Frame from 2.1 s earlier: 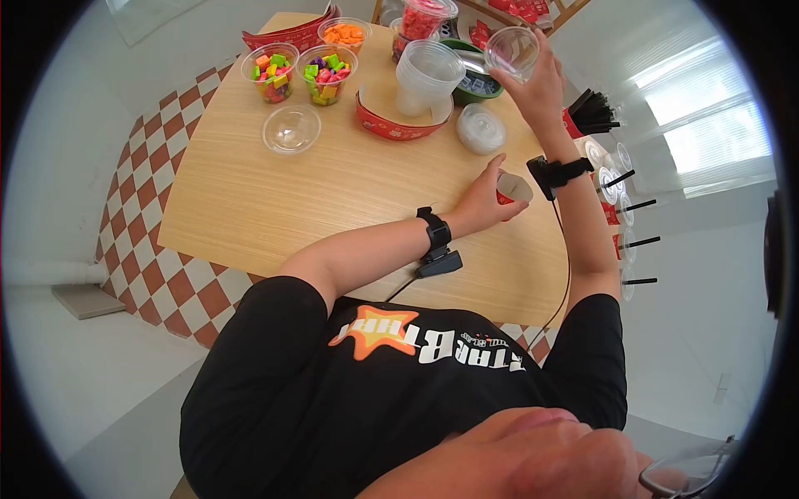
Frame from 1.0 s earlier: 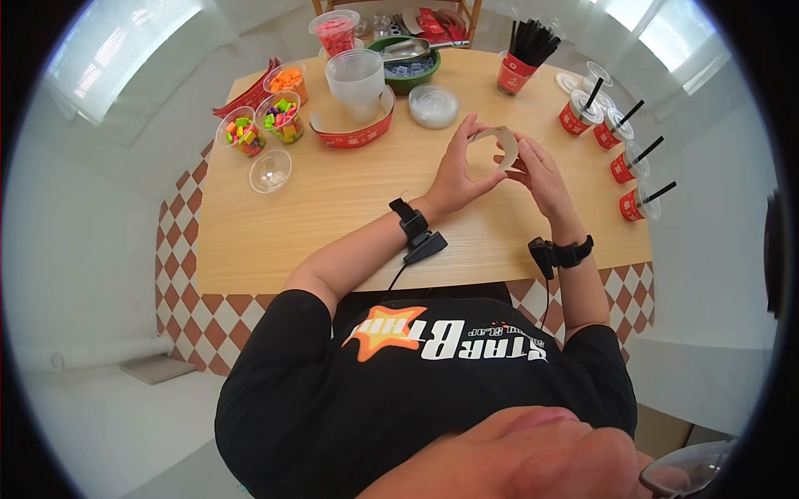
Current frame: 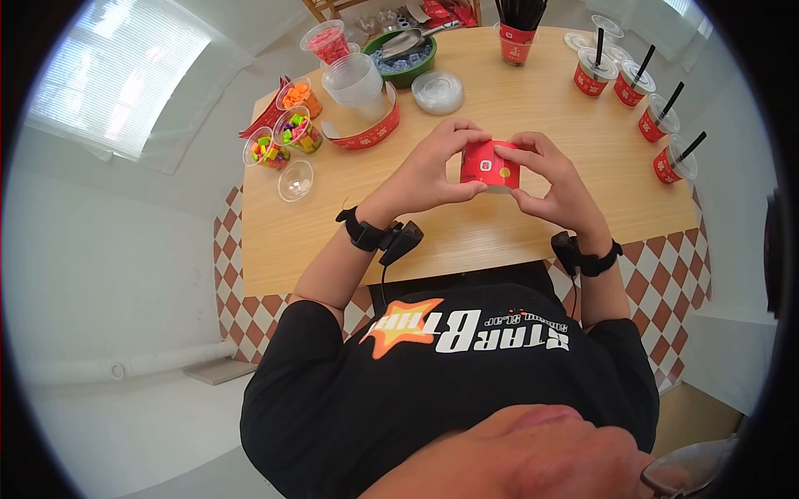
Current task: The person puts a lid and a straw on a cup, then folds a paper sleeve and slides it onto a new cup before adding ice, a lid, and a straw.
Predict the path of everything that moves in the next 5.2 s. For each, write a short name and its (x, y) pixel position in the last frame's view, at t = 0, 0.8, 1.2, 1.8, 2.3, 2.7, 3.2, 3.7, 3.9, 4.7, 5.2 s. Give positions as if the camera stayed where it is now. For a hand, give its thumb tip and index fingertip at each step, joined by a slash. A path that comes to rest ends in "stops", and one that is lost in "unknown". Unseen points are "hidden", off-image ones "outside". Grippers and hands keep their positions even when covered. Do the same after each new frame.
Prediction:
red paper cup sleeve: (489, 166) (493, 174) (490, 185) (488, 186) (489, 192) (488, 194) (485, 193) (482, 194) (482, 194) (482, 197) (483, 203)
left hand: (479, 188)/(489, 141) (478, 198)/(489, 151) (472, 206)/(486, 162) (473, 206)/(484, 160) (474, 218)/(481, 169) (470, 218)/(481, 170) (475, 217)/(479, 166) (471, 221)/(476, 170) (471, 218)/(475, 169) (477, 220)/(485, 170) (479, 225)/(486, 175)
right hand: (520, 192)/(498, 151) (505, 203)/(496, 160) (507, 216)/(494, 176) (506, 214)/(494, 173) (506, 224)/(492, 183) (508, 224)/(492, 184) (503, 220)/(500, 179) (497, 224)/(502, 193) (498, 224)/(503, 192) stops

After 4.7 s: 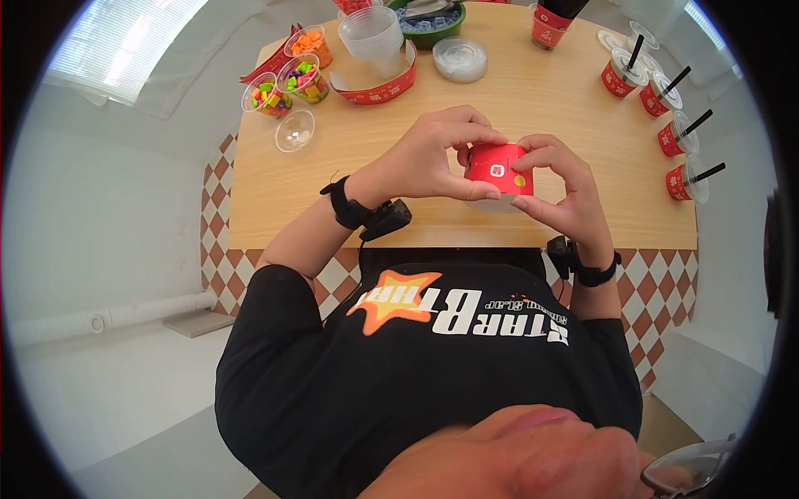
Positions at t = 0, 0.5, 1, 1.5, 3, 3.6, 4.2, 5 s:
red paper cup sleeve: (499, 173) (500, 180) (497, 173) (494, 178) (491, 171) (482, 203) (489, 191) (499, 172)
left hand: (490, 197)/(506, 145) (492, 202)/(507, 152) (489, 194)/(506, 146) (481, 202)/(496, 151) (478, 193)/(493, 146) (481, 164)/(477, 167) (493, 148)/(485, 164) (485, 195)/(499, 144)
right hand: (514, 203)/(521, 169) (516, 208)/(523, 172) (512, 203)/(517, 170) (509, 207)/(511, 172) (498, 199)/(508, 173) (495, 177)/(494, 173) (507, 160)/(507, 158) (510, 201)/(517, 159)

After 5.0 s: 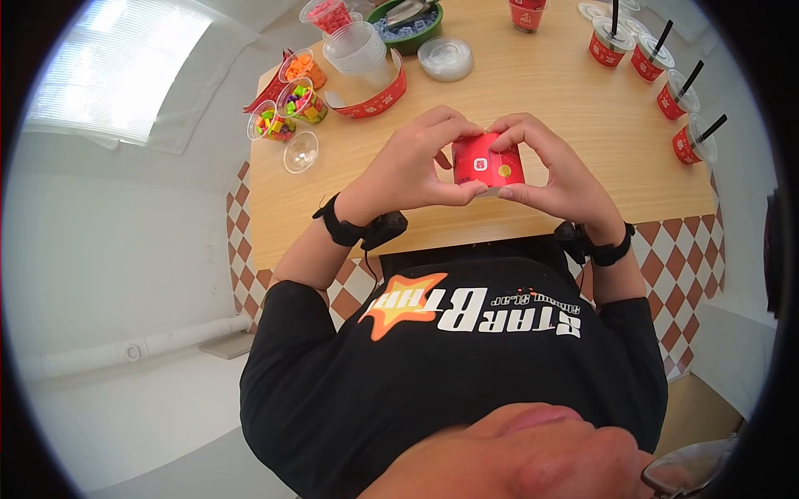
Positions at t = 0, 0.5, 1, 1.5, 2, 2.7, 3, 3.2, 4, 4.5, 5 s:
red paper cup sleeve: (487, 162) (484, 158) (481, 161) (481, 156) (480, 188) (491, 187) (485, 160) (489, 152) (477, 155) (474, 153) (468, 146)
left hand: (477, 187)/(483, 134) (475, 185)/(480, 130) (470, 188)/(480, 134) (469, 181)/(478, 127) (469, 142)/(474, 152) (479, 145)/(481, 163) (475, 164)/(474, 133) (477, 173)/(475, 123) (467, 183)/(477, 124) (468, 180)/(472, 119) (463, 172)/(460, 113)
right hand: (503, 190)/(502, 146) (498, 190)/(499, 146) (499, 193)/(495, 152) (488, 185)/(495, 140) (490, 168)/(492, 150) (500, 154)/(511, 156) (499, 150)/(510, 143) (492, 174)/(500, 138) (495, 182)/(498, 136) (491, 179)/(498, 129) (483, 180)/(494, 124)

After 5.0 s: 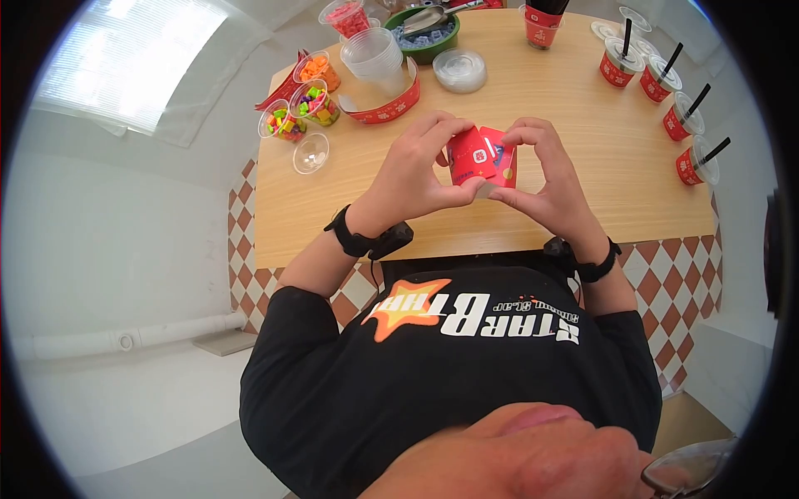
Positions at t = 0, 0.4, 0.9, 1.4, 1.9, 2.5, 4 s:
red paper cup sleeve: (482, 158) (497, 180) (413, 135) (412, 111) (386, 115) stops
red paper cup sleeve: (689, 167) (689, 167) (689, 167) (689, 167) (689, 167) (663, 155) (496, 123)
clear plastic cup: (695, 165) (695, 165) (695, 165) (695, 165) (695, 165) (673, 152) (506, 112)
clear flat plastic lid: (707, 161) (707, 161) (707, 161) (707, 161) (707, 161) (684, 148) (499, 101)
left hand: (475, 183)/(476, 125) (434, 171)/(458, 150) (386, 152)/(389, 148) (397, 119)/(387, 101) (458, 120)/(452, 95) (520, 150)/(525, 126) (513, 135)/(495, 95)
right hand: (493, 192)/(508, 139) (530, 139)/(511, 117) (528, 153)/(528, 126) (520, 171)/(513, 155) (642, 148)/(672, 133) (670, 153)/(689, 155) (511, 30)/(522, 29)

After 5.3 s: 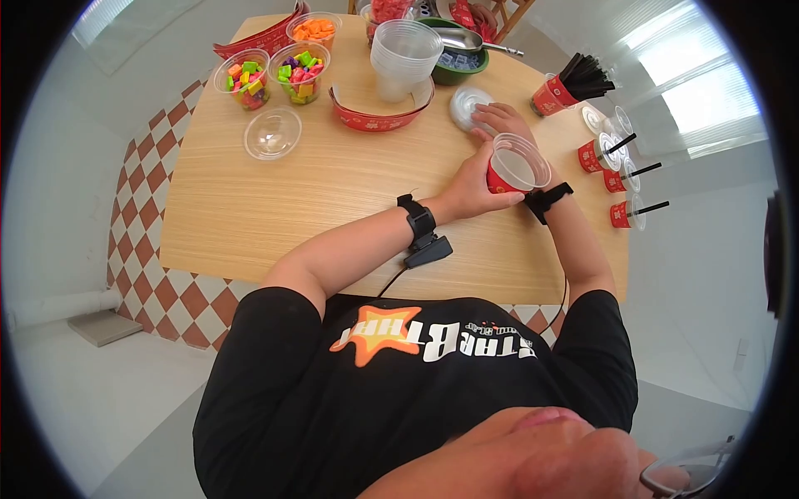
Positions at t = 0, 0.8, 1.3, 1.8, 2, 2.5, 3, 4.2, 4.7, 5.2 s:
red paper cup sleeve: (503, 180) (500, 168) (500, 163) (501, 165) (502, 164) (500, 165) (498, 170) (496, 163) (489, 141) (524, 173)
clear plastic cup: (514, 167) (509, 155) (514, 68) (490, 29) (475, 2) (407, 49) stops
left hand: (519, 200)/(511, 146) (520, 186)/(499, 135) (517, 181)/(490, 132) (515, 183)/(491, 133) (517, 184)/(493, 133) (516, 184)/(493, 134) (516, 183)/(494, 135) (517, 178)/(491, 129) (509, 164)/(479, 114) (520, 174)/(517, 138)
right hand: (476, 133)/(475, 116) (542, 130)/(560, 93) (507, 84)/(537, 46) (483, 48)/(497, 9) (461, 11)/outside (492, 45)/(495, 19) (505, 42)/(504, 34) (492, 49)/(492, 40) (510, 67)/(516, 53) (553, 167)/(535, 142)

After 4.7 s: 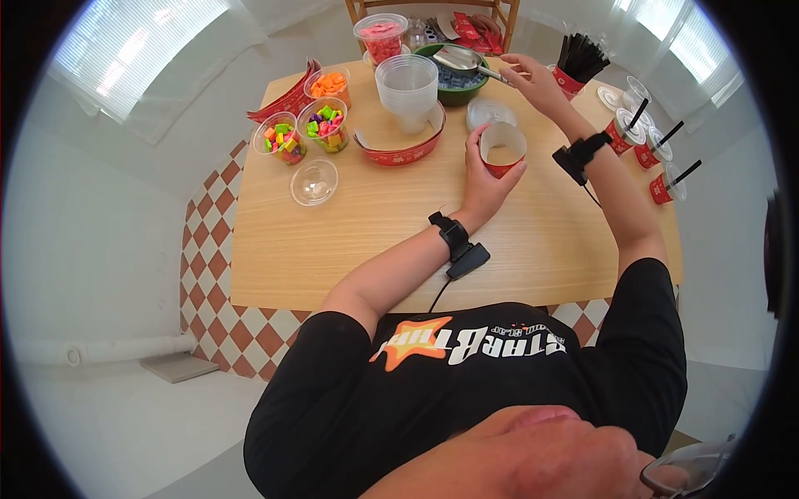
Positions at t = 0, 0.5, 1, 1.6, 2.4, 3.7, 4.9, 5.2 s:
red paper cup sleeve: (502, 148) (539, 170) (554, 227) (559, 245) (567, 256) (539, 330) (463, 265) (488, 258)
left hand: (523, 165)/(486, 126) (530, 172)/(525, 138) (535, 246)/(554, 195) (548, 275)/(564, 223) (548, 286)/(577, 234) (549, 220)/(551, 233) (425, 199)/(426, 190) (468, 263)/(474, 254)
right hand: (501, 73)/(504, 57) (559, 156)/(540, 138) (566, 256)/(564, 202) (560, 278)/(572, 220) (566, 283)/(573, 230) (568, 227)/(565, 225) (534, 288)/(529, 273) (530, 249)/(527, 237)

